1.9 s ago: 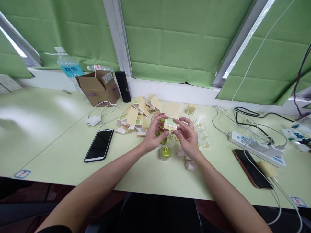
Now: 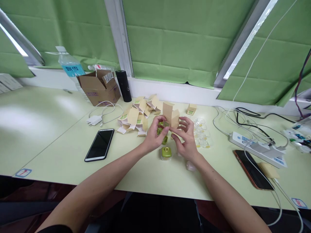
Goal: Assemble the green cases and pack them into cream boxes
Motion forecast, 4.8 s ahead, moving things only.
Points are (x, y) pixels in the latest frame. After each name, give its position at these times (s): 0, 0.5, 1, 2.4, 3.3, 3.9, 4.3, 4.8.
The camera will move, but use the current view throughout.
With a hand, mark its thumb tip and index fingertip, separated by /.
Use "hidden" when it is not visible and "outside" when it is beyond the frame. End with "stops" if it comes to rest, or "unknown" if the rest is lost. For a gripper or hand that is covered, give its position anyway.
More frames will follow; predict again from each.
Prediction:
cream cardboard box: (171, 117) (163, 118) (164, 115) (157, 152) (166, 151) stops
assembled green case with clear base: (166, 153) (166, 153) (166, 153) (177, 143) (171, 149) (168, 151) stops
left hand: (169, 127)/(166, 121) (166, 124)/(157, 113) (160, 120)/(159, 112) (152, 159)/(155, 146) (163, 158)/(162, 147) (163, 158)/(162, 146) (163, 158)/(162, 146) (164, 158)/(164, 141)
right hand: (173, 134)/(167, 130) (174, 135)/(172, 133) (172, 136)/(172, 133) (176, 150)/(174, 141) (174, 154)/(173, 143) (175, 150)/(170, 151) (171, 147)/(167, 150) (180, 142)/(175, 144)

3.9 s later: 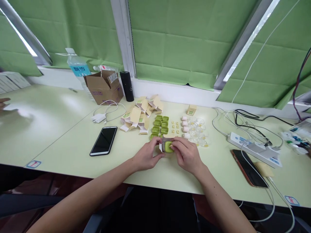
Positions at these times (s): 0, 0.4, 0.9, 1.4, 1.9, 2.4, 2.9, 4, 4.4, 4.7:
left hand: (163, 155)/(162, 144) (163, 154)/(163, 143) (164, 155)/(165, 139) (164, 144)/(162, 135) (166, 145)/(167, 142) (162, 149)/(163, 149) (161, 148)/(162, 152) (156, 143)/(164, 140) (153, 141)/(156, 144) (152, 140)/(156, 143)
right hand: (175, 147)/(170, 148) (171, 145)/(167, 147) (179, 140)/(175, 141) (173, 144)/(176, 138) (173, 147)/(173, 144) (175, 148)/(173, 151) (175, 150)/(172, 154) (173, 153)/(171, 145) (165, 157)/(168, 141) (163, 159)/(161, 143)

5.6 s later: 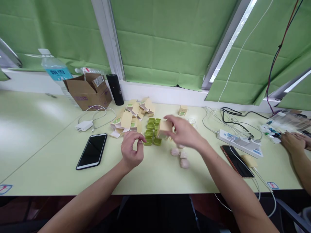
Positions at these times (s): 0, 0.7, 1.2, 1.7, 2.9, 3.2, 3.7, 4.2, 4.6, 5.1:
cream cardboard box: (165, 129) (177, 108) (178, 111) stops
green square case lid: (157, 141) (157, 141) (157, 141) (157, 141) (157, 141) (158, 141) (155, 134) (159, 133) (160, 133) (159, 131)
small yellow loop clip: hidden (171, 138) (171, 138) (171, 138) (171, 138) (171, 138) hidden hidden hidden (172, 130)
left hand: (140, 140)/(145, 143) (143, 141)/(148, 146) (143, 142)/(148, 146) (143, 138)/(147, 139) (156, 146)/(160, 137) (153, 145)/(159, 138) (158, 138)/(157, 130) (163, 140)/(159, 128) (163, 140)/(161, 128) (160, 136)/(160, 123)
right hand: (166, 132)/(164, 120) (179, 109)/(177, 104) (183, 110)/(181, 103) (190, 126)/(188, 126) (179, 134)/(177, 136) (177, 135)/(175, 136) (174, 139)/(171, 140) (173, 139)/(172, 141) (174, 138)/(173, 140) (175, 127)/(177, 128)

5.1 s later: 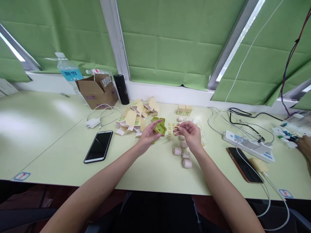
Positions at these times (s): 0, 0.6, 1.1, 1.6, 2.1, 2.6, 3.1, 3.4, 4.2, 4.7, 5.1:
green square case lid: (161, 129) (163, 130) (165, 132) (166, 136) (166, 136) (167, 135) (167, 135) (167, 135) (167, 136) (164, 130) (169, 133)
small yellow loop clip: (175, 129) (174, 129) (169, 133) hidden hidden hidden hidden hidden hidden hidden (164, 132)
left hand: (163, 135)/(163, 121) (162, 133)/(166, 125) (163, 136)/(168, 127) (167, 140)/(171, 130) (167, 141)/(171, 130) (168, 140)/(171, 131) (167, 140)/(171, 131) (167, 140)/(171, 130) (168, 140)/(172, 131) (167, 136)/(164, 126) (167, 135)/(164, 129)
right hand: (178, 126)/(180, 127) (175, 129)/(177, 127) (172, 134)/(168, 134) (172, 135)/(167, 136) (171, 136)/(165, 139) (171, 135)/(165, 136) (172, 135)/(166, 135) (172, 134)/(169, 134) (172, 134)/(168, 137) (169, 139)/(170, 125) (169, 137)/(168, 127)

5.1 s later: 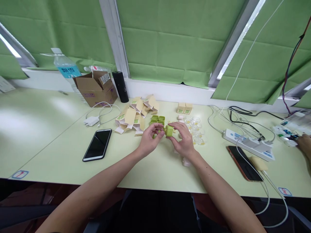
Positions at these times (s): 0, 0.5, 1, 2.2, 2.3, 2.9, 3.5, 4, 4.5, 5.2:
green square case lid: (169, 131) (167, 133) (171, 130) (166, 133) (166, 133) (166, 133) (161, 127) stops
pale pink cylindrical roll: (186, 162) (186, 162) (186, 162) (186, 162) (186, 162) (186, 162) (186, 162) (187, 162) (188, 162) (181, 121)
left hand: (167, 133)/(163, 128) (166, 131)/(163, 133) (162, 127)/(160, 127) (163, 134)/(169, 128) (163, 134)/(168, 128) (163, 134)/(168, 127) (159, 128)/(163, 124) (159, 127)/(164, 124) (159, 127)/(163, 124) (158, 126)/(160, 120)
right hand: (168, 135)/(168, 125) (167, 136)/(166, 127) (169, 134)/(170, 125) (167, 136)/(165, 134) (167, 136)/(164, 134) (169, 135)/(164, 136) (184, 131)/(183, 129) (190, 164)/(187, 159) (193, 163)/(188, 159) (180, 124)/(181, 118)

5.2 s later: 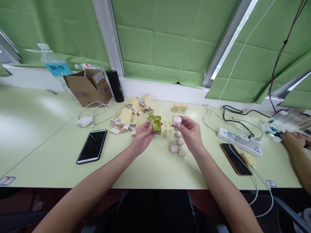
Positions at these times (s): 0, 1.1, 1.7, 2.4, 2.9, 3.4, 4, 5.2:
pale pink cylindrical roll: (177, 121) (165, 129) (165, 129) (166, 130) (164, 128) (164, 129) (165, 129) (167, 129)
left hand: (155, 126)/(157, 120) (160, 129)/(159, 122) (159, 129)/(159, 122) (160, 131)/(160, 123) (159, 129)/(160, 122) (159, 129)/(160, 123) (159, 128)/(161, 122) (164, 136)/(162, 123)
right hand: (176, 124)/(177, 118) (163, 128)/(163, 127) (163, 128)/(162, 128) (164, 127)/(163, 128) (162, 128)/(163, 128) (161, 130)/(163, 130) (163, 129)/(163, 129) (164, 128)/(163, 129)

